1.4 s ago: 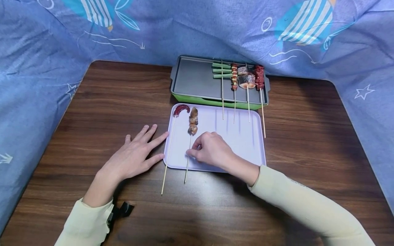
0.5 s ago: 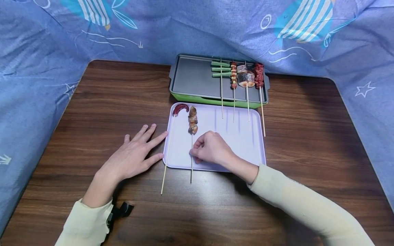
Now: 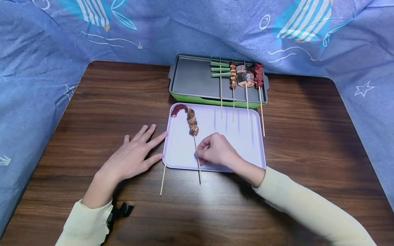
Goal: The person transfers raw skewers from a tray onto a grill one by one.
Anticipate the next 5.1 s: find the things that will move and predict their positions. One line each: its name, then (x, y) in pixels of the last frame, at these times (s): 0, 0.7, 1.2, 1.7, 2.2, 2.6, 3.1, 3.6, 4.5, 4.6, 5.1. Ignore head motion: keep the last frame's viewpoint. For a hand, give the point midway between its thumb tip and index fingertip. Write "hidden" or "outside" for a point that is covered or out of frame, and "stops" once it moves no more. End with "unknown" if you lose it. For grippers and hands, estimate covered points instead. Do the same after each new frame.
brown meat chunk skewer: (194, 131) (195, 133) (187, 130) (194, 101) (204, 75) (206, 70) (205, 72) (204, 76) stops
right hand: (196, 156) (200, 161) (195, 165) (201, 138) (205, 105) (204, 93) (202, 91) (200, 92) (202, 94) (202, 94) (200, 102)

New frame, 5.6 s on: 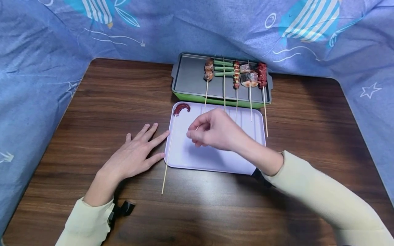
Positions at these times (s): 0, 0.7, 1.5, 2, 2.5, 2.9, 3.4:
curved red octopus tentacle skewer: (177, 115) (177, 115) (177, 115) (176, 115) (175, 119) (171, 121) (164, 108)
right hand: (188, 136) (171, 159) (165, 155) (169, 155) (172, 159) (171, 169) (168, 168)

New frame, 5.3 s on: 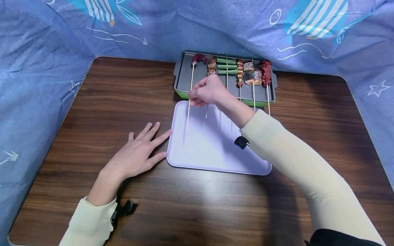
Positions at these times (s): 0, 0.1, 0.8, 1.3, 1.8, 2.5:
right hand: (188, 94) (187, 95) (187, 94) (188, 95) (189, 96) (212, 101)

